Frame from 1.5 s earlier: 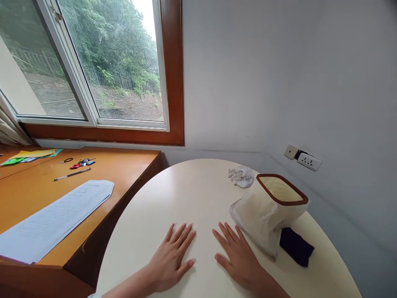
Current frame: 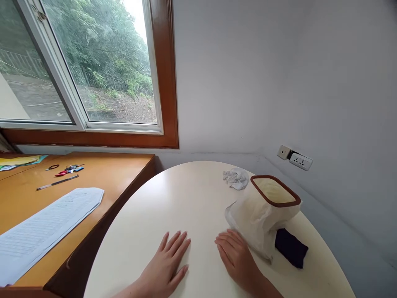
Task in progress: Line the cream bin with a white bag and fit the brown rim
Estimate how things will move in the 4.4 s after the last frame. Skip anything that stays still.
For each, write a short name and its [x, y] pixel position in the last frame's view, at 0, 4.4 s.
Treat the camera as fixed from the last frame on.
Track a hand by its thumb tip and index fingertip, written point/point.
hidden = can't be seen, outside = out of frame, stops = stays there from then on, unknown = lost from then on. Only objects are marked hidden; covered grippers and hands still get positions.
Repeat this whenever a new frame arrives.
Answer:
brown square rim: [275, 190] [227, 189]
right hand: [222, 246]/[211, 241] [257, 186]/[249, 192]

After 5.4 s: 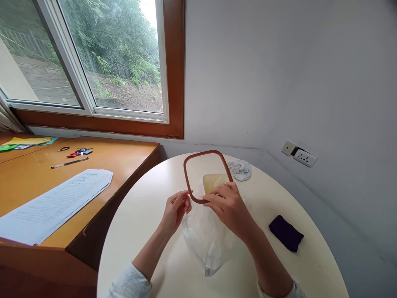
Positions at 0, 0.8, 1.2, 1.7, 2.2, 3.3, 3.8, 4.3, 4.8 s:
cream plastic bin: [217, 189] [217, 189] [217, 189] [217, 189] [217, 189] [214, 195] [197, 173] [204, 179] [204, 179]
brown square rim: [208, 176] [200, 180] [199, 179] [198, 178] [194, 175] [182, 170] [182, 174] [186, 179] [193, 182]
translucent white plastic bag: [210, 236] [210, 236] [210, 236] [210, 236] [210, 236] [204, 222] [201, 197] [205, 195] [205, 195]
left hand: [183, 193]/[193, 192] [187, 199]/[191, 202] [187, 200]/[191, 202] [187, 199]/[192, 200] [185, 196]/[190, 196] [176, 190]/[180, 189] [176, 192]/[180, 191] [181, 195]/[185, 195] [186, 199]/[190, 198]
right hand: [207, 201]/[204, 202] [201, 204]/[199, 206] [202, 203]/[200, 207] [205, 201]/[200, 205] [208, 201]/[200, 203] [215, 202]/[216, 202] [199, 183]/[200, 176] [216, 173]/[213, 181] [216, 186]/[223, 197]

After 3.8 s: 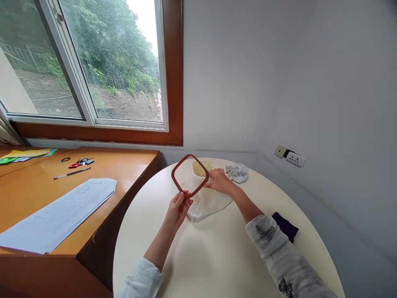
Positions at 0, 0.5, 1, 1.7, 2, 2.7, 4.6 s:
cream plastic bin: [202, 175] [211, 177] stops
brown square rim: [190, 175] [195, 178] [201, 180] [288, 207] [294, 219] [298, 229] [298, 229]
translucent white plastic bag: [206, 197] [210, 194] [210, 194] [210, 194] [210, 194] [210, 194] [207, 161]
left hand: [184, 192]/[187, 192] [188, 195]/[191, 195] [193, 198]/[196, 198] [197, 197]/[202, 198] [197, 198]/[203, 199] [194, 195]/[194, 201] [169, 157]/[168, 152]
right hand: [203, 185]/[203, 179] [219, 174]/[216, 181] [219, 185]/[225, 194] [298, 222]/[308, 239] [306, 236]/[317, 251] [303, 215]/[313, 230] [248, 159]/[244, 155]

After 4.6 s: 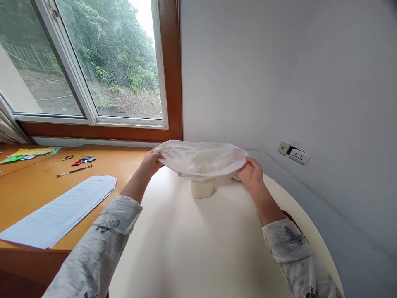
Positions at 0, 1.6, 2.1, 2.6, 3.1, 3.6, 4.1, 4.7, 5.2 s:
cream plastic bin: [202, 185] [202, 180] [206, 178] [206, 178] [206, 178] [206, 178] [206, 178] [206, 178] [209, 178]
translucent white plastic bag: [201, 160] [255, 181] [272, 202] [248, 252] [222, 246] [193, 240] [177, 229] [162, 218] [162, 214]
left hand: [164, 156]/[163, 151] [218, 191]/[211, 159] [200, 191]/[204, 195] [181, 218]/[192, 208] [176, 219]/[181, 217] [185, 218]/[182, 204] unknown
right hand: [246, 157]/[241, 153] [281, 180]/[260, 172] unknown

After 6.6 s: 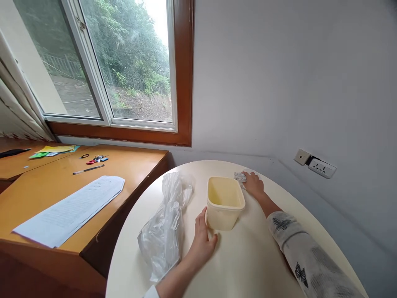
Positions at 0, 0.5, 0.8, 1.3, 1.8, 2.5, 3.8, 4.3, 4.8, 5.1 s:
knotted white plastic bag: [242, 178] [264, 187] [266, 216] [257, 249] [249, 260] [233, 245] [233, 267] [237, 248] [250, 269] [244, 268]
left hand: [214, 234]/[206, 208] [215, 233]/[209, 212] [229, 244]/[228, 226] [263, 251]/[252, 221] [248, 235]/[246, 235] [227, 217]/[227, 214] [223, 220]/[223, 218] [217, 218]/[215, 200] [251, 276]/[234, 225] [234, 252]/[243, 246]
right hand: [243, 180]/[242, 173] [268, 172]/[267, 173] [272, 199]/[269, 204] [260, 227]/[249, 226] [254, 254]/[239, 236] [247, 272]/[249, 250] [249, 261]/[260, 264] [261, 251]/[258, 246] [248, 242]/[243, 234] [247, 251]/[238, 243]

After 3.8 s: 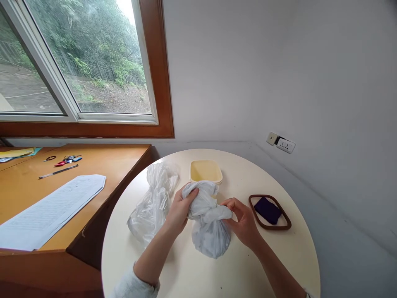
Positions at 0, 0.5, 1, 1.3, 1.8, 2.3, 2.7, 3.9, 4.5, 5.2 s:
knotted white plastic bag: [209, 220] [212, 207] [221, 219] [218, 220] [210, 225] [210, 233] [209, 232] [213, 234] [207, 219] [210, 220]
left hand: [200, 188]/[201, 188] [195, 188]/[194, 176] [222, 223]/[210, 192] [210, 212]/[217, 205] [204, 208]/[205, 205] [200, 211]/[200, 208] [203, 209]/[207, 207] [208, 219]/[211, 212] [192, 199]/[192, 197] [182, 163]/[190, 163]
right hand: [222, 215]/[230, 216] [230, 206]/[227, 203] [221, 202]/[216, 197] [220, 209]/[213, 204] [216, 207]/[212, 203] [215, 215]/[215, 215] [216, 212]/[214, 212] [211, 207]/[213, 214] [229, 199]/[230, 211] [228, 204]/[227, 217]

